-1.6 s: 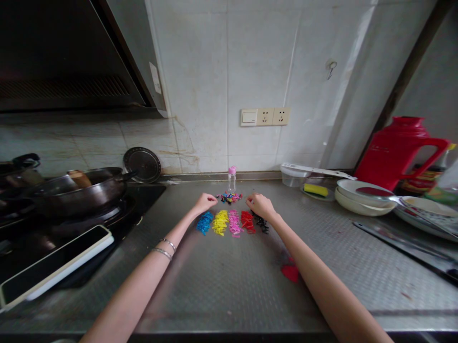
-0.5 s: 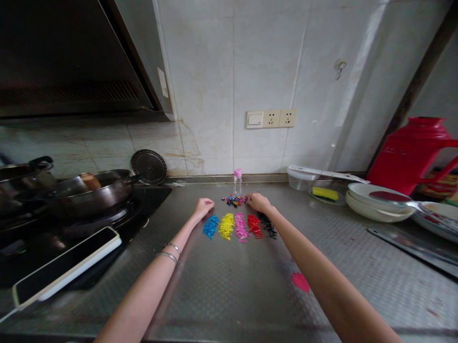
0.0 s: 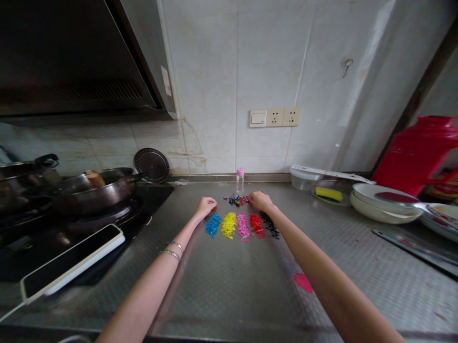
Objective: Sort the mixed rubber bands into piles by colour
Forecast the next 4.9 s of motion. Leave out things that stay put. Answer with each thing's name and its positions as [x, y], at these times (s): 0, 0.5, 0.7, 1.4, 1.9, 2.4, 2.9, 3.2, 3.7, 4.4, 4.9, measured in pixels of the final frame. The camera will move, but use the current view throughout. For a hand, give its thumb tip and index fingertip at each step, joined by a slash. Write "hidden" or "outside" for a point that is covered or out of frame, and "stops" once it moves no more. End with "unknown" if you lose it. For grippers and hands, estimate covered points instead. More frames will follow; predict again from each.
black rubber band: hidden [249, 199] [251, 197] [264, 207] hidden hidden hidden hidden hidden hidden hidden
red rubber band: hidden hidden hidden hidden hidden hidden [230, 201] [230, 200] [261, 213] hidden hidden
left hand: [216, 204]/[217, 204] [216, 204]/[218, 205] [216, 204]/[217, 205] [216, 204]/[217, 205] [217, 205]/[218, 205] [222, 203]/[224, 202] [229, 203]/[231, 203] [230, 202]/[231, 203] [260, 213]/[262, 212] [224, 200]/[225, 201] [218, 201]/[218, 202]
right hand: [251, 200]/[251, 202] [252, 199]/[251, 200] [254, 197]/[253, 199] [271, 210]/[265, 209] [278, 210]/[269, 208] [276, 211]/[269, 210] stops

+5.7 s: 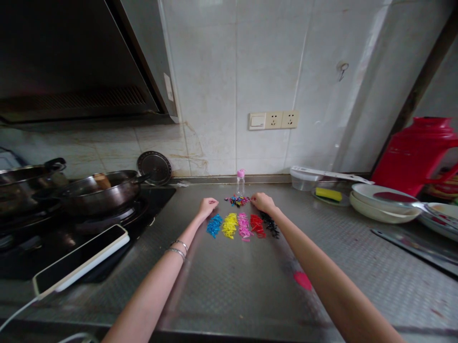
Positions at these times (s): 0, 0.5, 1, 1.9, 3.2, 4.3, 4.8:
black rubber band: hidden [251, 200] [259, 207] [261, 210] hidden hidden hidden
blue rubber band: hidden hidden hidden [232, 204] [217, 213] hidden hidden
left hand: [218, 203]/[219, 204] [218, 203]/[218, 204] [218, 203]/[219, 204] [231, 206]/[231, 207] [217, 213]/[218, 214] stops
right hand: [252, 200]/[252, 202] [252, 199]/[253, 201] [262, 207]/[258, 207] [263, 213]/[260, 214] [267, 211]/[263, 212] [247, 201]/[244, 200] [245, 203]/[243, 204]

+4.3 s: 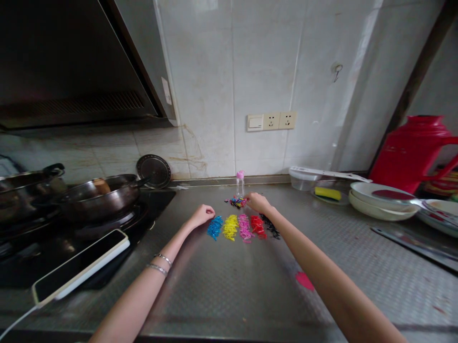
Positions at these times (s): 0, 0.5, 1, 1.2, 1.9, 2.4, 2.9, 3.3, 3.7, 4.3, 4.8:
red rubber band: hidden [243, 202] [245, 198] [244, 197] [237, 210] [236, 212] [236, 215] [238, 215] [256, 229] hidden hidden
left hand: [214, 215]/[216, 216] [214, 215]/[215, 216] [214, 215]/[215, 217] [214, 215]/[216, 216] [237, 220]/[237, 216] [239, 220]/[238, 220] [236, 219]/[236, 219] [237, 218]/[237, 218] [256, 230]/[256, 230] [240, 215]/[239, 214] [215, 208]/[215, 211]
right hand: [247, 202]/[244, 201] [245, 205]/[243, 205] [248, 201]/[244, 200] [248, 199]/[244, 197] [242, 211]/[236, 208] [242, 214]/[234, 211] [249, 214]/[241, 212] [250, 215]/[242, 212] [258, 208]/[253, 204] stops

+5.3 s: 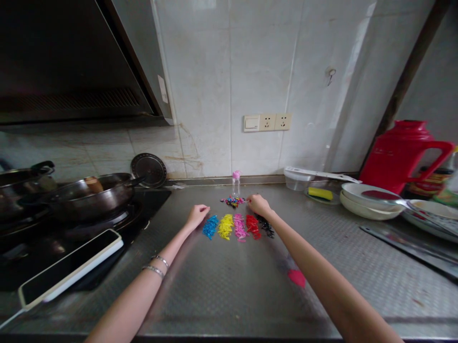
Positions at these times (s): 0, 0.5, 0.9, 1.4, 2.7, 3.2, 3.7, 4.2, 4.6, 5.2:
pink rubber band: hidden [244, 200] [243, 200] [240, 213] hidden hidden hidden hidden hidden hidden
black rubber band: hidden hidden hidden hidden [222, 201] [233, 197] [263, 208] hidden hidden hidden
left hand: [210, 208]/[210, 211] [209, 207]/[209, 212] [209, 207]/[209, 213] [209, 207]/[209, 211] [220, 201]/[222, 200] [233, 198]/[234, 198] [260, 210]/[264, 208] [215, 201]/[219, 200] [213, 204]/[217, 203] [213, 205]/[217, 204]
right hand: [250, 203]/[247, 201] [246, 201]/[245, 203] [246, 201]/[245, 202] [245, 213]/[240, 214] [255, 207]/[253, 207] [261, 203]/[259, 204] [266, 202]/[265, 203] [265, 202]/[265, 204] [258, 203]/[255, 201] [239, 205]/[237, 206]

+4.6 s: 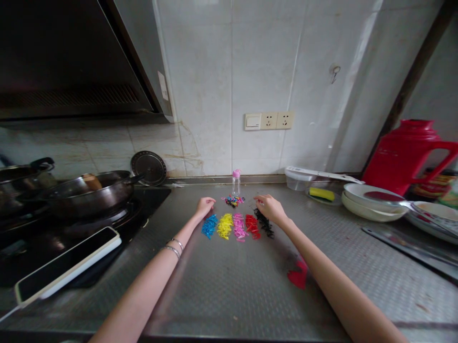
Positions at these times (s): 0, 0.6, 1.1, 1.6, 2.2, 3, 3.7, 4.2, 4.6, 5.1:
left hand: [213, 203]/[216, 202] [213, 203]/[216, 203] [212, 204]/[216, 203] [213, 203]/[216, 202] [218, 201]/[220, 202] [226, 207]/[227, 208] [219, 205]/[220, 205] [220, 197]/[220, 197] [223, 198]/[223, 199] [227, 198]/[227, 199]
right hand: [258, 202]/[255, 200] [238, 204]/[237, 205] [235, 203]/[235, 204] [237, 201]/[237, 202] [237, 205]/[236, 205] [235, 205]/[233, 204] [237, 204]/[234, 201] [250, 199]/[247, 199] stops

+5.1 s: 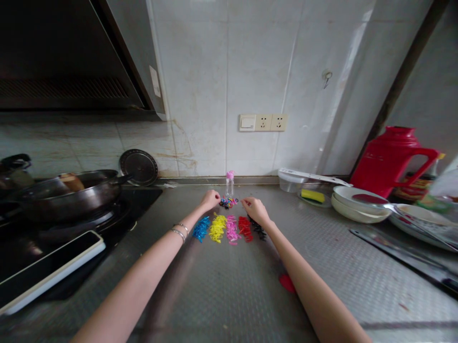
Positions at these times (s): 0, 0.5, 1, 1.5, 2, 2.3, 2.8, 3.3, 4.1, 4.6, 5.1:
pink rubber band: [220, 200] [230, 213] [226, 215] hidden hidden hidden hidden hidden hidden hidden hidden
black rubber band: hidden hidden hidden hidden hidden hidden hidden [237, 201] [238, 199] [251, 210] hidden
left hand: [220, 200]/[220, 201] [228, 214]/[230, 213] [223, 217]/[226, 218] [220, 217]/[224, 219] [207, 203]/[210, 200] [202, 202]/[206, 199] [203, 204]/[205, 200] stops
right hand: [243, 202]/[241, 204] [242, 202]/[241, 205] [242, 203]/[241, 207] [242, 203]/[242, 207] [243, 203]/[242, 207] [242, 204]/[242, 206] [241, 204]/[239, 204] [239, 202]/[237, 202] [240, 199]/[240, 201] [254, 210]/[252, 213] [257, 211]/[255, 212]

